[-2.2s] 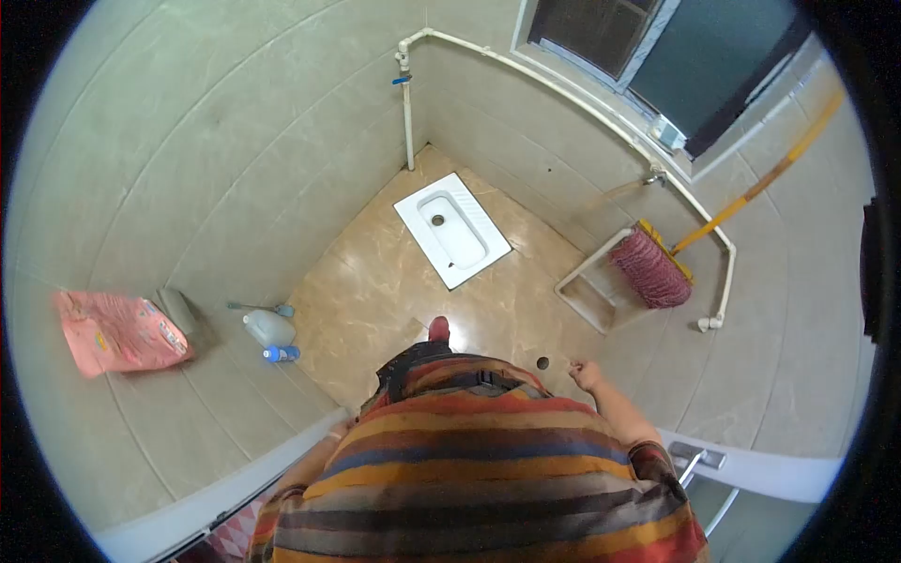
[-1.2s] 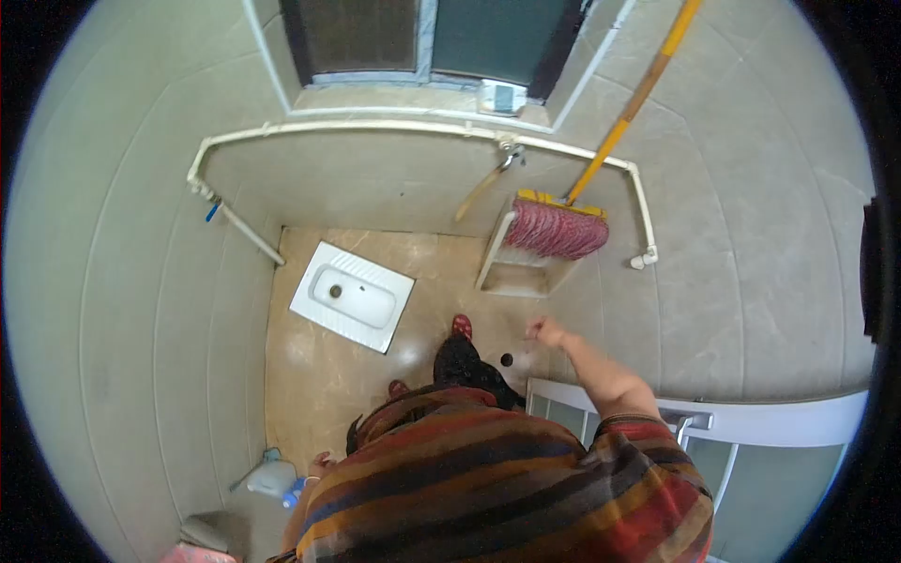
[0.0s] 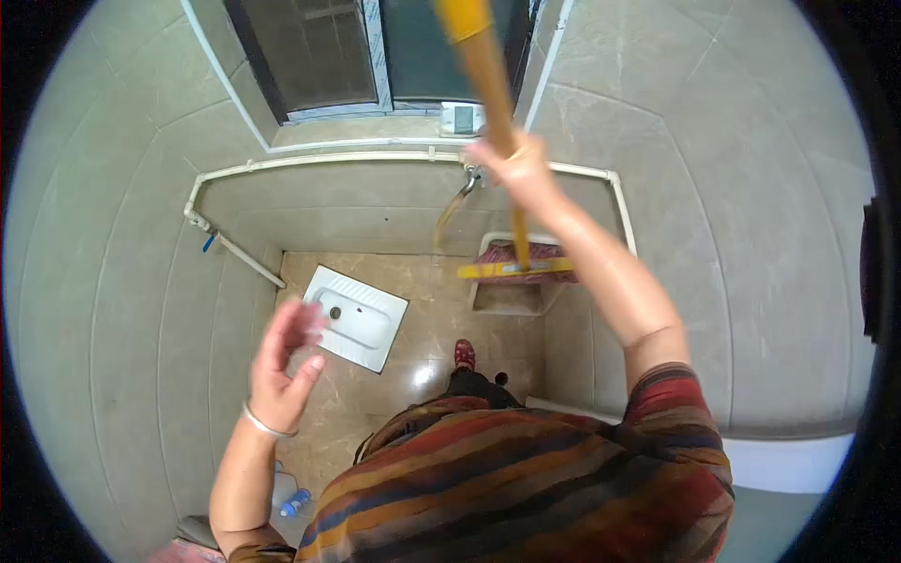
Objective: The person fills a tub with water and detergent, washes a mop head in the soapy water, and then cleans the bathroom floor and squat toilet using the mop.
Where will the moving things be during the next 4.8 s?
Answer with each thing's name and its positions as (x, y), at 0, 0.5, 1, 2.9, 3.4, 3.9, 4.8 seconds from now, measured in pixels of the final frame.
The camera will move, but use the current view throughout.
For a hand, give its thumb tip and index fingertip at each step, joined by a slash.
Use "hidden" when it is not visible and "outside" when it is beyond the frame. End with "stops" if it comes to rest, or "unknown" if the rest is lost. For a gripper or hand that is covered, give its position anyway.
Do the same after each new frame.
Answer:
mop with yellow handle and maroon head: (521, 246) (372, 366) (338, 359) hidden (320, 368) (331, 410) (336, 368)
white rectangular plastic tub: (512, 284) (512, 284) (525, 260) hidden (461, 283) stops
left hand: (323, 361)/(294, 304) (197, 352)/(186, 324) (230, 414)/(232, 416) unknown
right hand: (467, 150)/(479, 154) (318, 385)/(317, 378) (499, 245)/(495, 250) unknown

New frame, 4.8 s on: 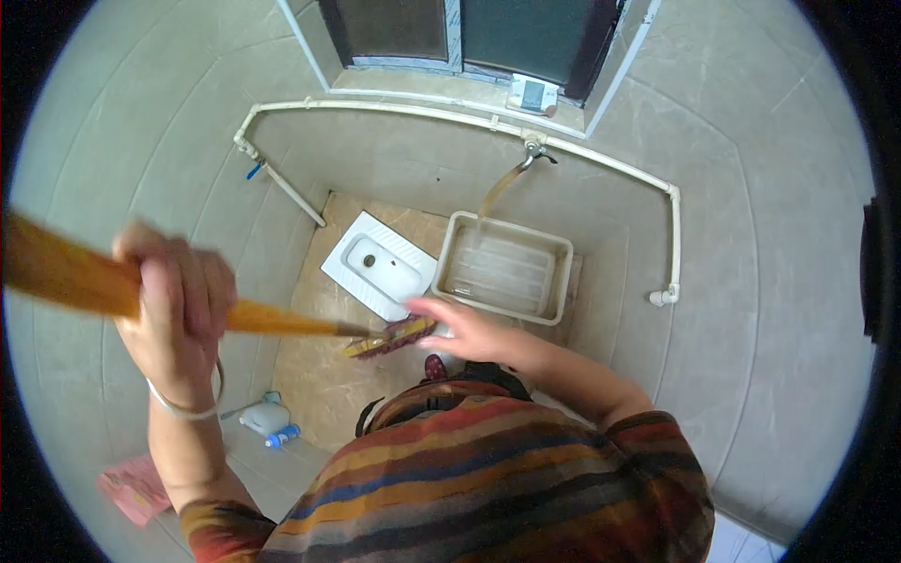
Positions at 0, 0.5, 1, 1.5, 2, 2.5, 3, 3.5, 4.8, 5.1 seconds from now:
mop with yellow handle and maroon head: (345, 331) (452, 342) (539, 283) (539, 275) (523, 284) stops
pink detergent bag: (135, 488) (135, 488) (135, 488) (135, 488) (135, 488) (135, 488) (155, 491) (170, 404) (362, 324) (387, 312)
right hand: (424, 347)/(412, 304) (427, 219)/(447, 222) (587, 218)/(589, 221) (641, 189)/(638, 195) (549, 230)/(548, 238) (476, 337)/(478, 335) (301, 374)/(302, 370) (219, 386)/(217, 361) (419, 379)/(386, 384) (439, 363)/(404, 369)

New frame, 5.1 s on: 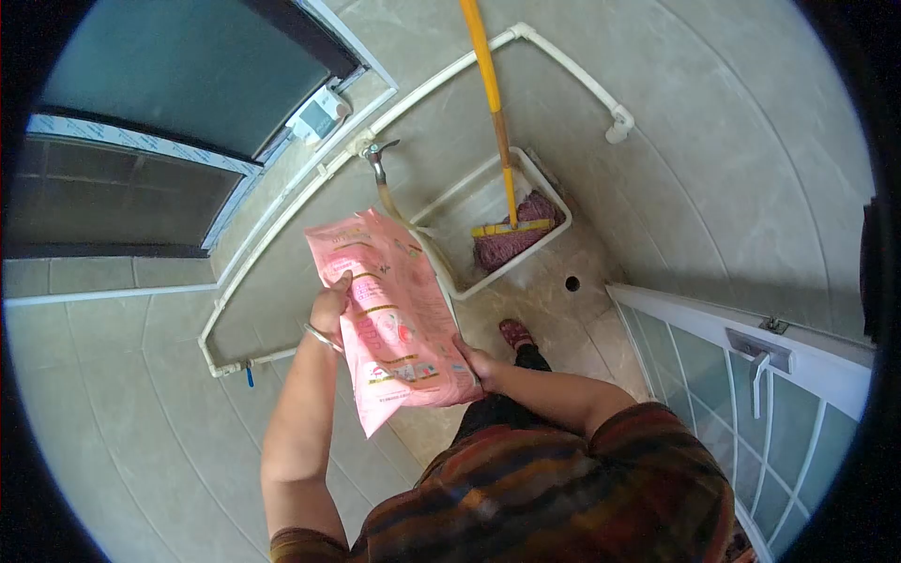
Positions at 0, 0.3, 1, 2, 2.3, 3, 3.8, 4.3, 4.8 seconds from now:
pink detergent bag: (391, 315) (395, 306) (396, 301) (387, 325) (390, 326) (395, 332) (397, 317) (371, 344) (267, 496)
left hand: (350, 272)/(365, 277) (354, 260)/(368, 265) (352, 265)/(368, 265) (348, 287)/(359, 293) (353, 288)/(363, 296) (369, 335)/(379, 334) (365, 303)/(381, 296) (379, 398)/(386, 396) (349, 460)/(352, 450)
right hand: (453, 335)/(429, 356) (458, 325)/(433, 340) (466, 310)/(453, 319) (460, 324)/(453, 332) (456, 331)/(448, 340) (455, 281)/(437, 294) (445, 280)/(437, 287) (419, 297)/(419, 296) (300, 425)/(297, 412)

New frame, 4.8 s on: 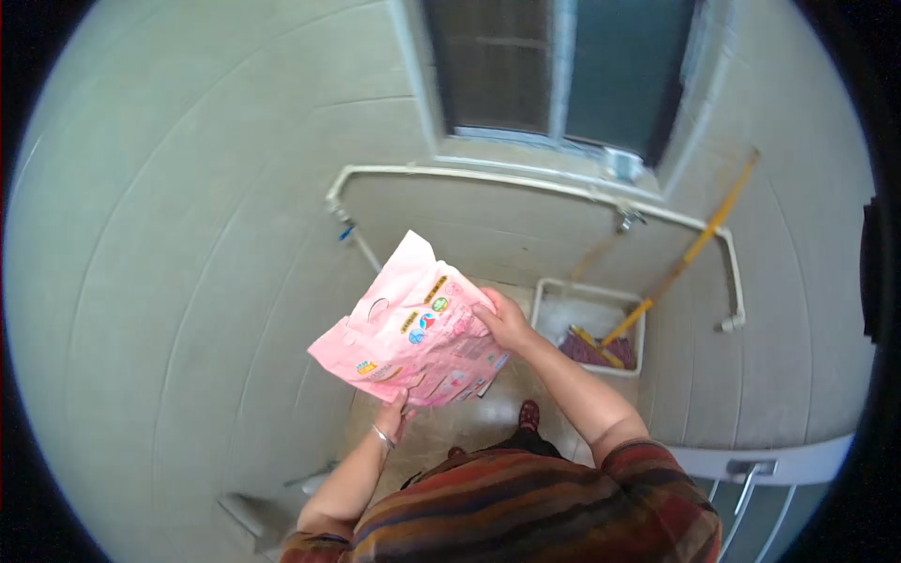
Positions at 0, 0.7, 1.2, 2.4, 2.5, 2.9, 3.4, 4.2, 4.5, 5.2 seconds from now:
mop with yellow handle and maroon head: (619, 329) (619, 329) (619, 329) (619, 329) (619, 329) (619, 263) (603, 282) (593, 328) (604, 320) (626, 298)
pink detergent bag: (415, 331) (156, 315) (120, 501) hidden hidden (211, 434) hidden hidden hidden hidden
left hand: (403, 390)/(404, 385) (271, 369)/(281, 378) (129, 532)/(129, 522) (371, 405)/(369, 402) (380, 396)/(377, 394) (405, 385)/(403, 386) (549, 312)/(550, 315) (544, 420)/(541, 420) (545, 435)/(545, 439) (584, 387)/(582, 386)
right hand: (476, 307)/(476, 295) (342, 288)/(345, 285) (372, 375)/(378, 374) (651, 282)/(656, 274) (691, 218)/(693, 215) (722, 176)/(721, 170) (734, 343)/(736, 338) (521, 515)/(519, 522) outside (597, 458)/(613, 442)

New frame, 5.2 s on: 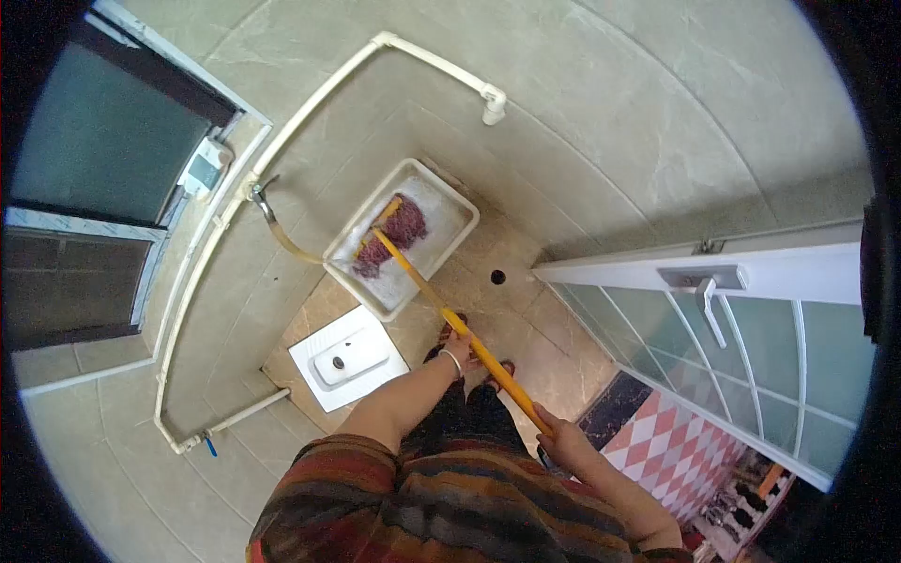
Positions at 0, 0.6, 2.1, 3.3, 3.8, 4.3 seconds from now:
mop with yellow handle and maroon head: (394, 252) (420, 283) (381, 282) (299, 366) (222, 398) (231, 368)
left hand: (473, 337)/(471, 333) (496, 357)/(497, 364) (465, 391)/(464, 395) (370, 495)/(369, 480) (110, 442)/(116, 445) (145, 394)/(147, 400)
right hand: (542, 438)/(540, 403) (566, 487)/(568, 457) (569, 544)/(575, 542) (355, 530)/(350, 512) (429, 511)/(431, 503) (465, 506)/(466, 499)

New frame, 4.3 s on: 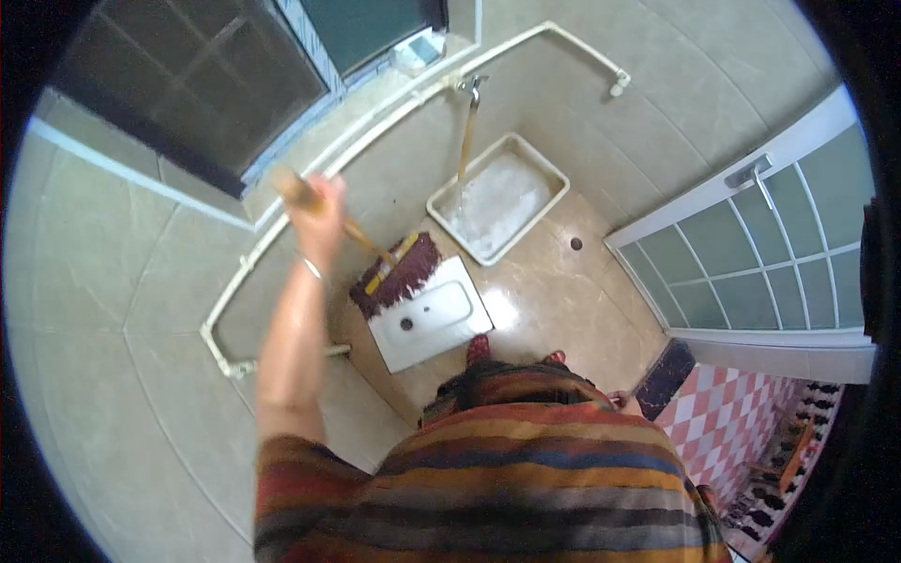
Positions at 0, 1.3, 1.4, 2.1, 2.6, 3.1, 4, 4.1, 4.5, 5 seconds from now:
mop with yellow handle and maroon head: (374, 248) (375, 244) (375, 244) (391, 241) (385, 234) (387, 254) (462, 295) (484, 302) (553, 297) (564, 241)
left hand: (329, 183)/(324, 194) (304, 166)/(300, 186) (267, 147)/(264, 172) (340, 179)/(336, 195) (304, 149)/(297, 169) (377, 207)/(375, 217) (507, 324)/(515, 330) (528, 335)/(533, 343) (578, 343)/(580, 348) (635, 319)/(635, 322)
right hand: (608, 406)/(608, 399) (596, 432)/(598, 422) (602, 434)/(600, 427) (601, 445)/(605, 434) (600, 443)/(603, 431) (625, 409)/(624, 404) (707, 456)/(690, 431) (722, 445)/(719, 425) (750, 413)/(748, 406) (749, 400)/(749, 397)

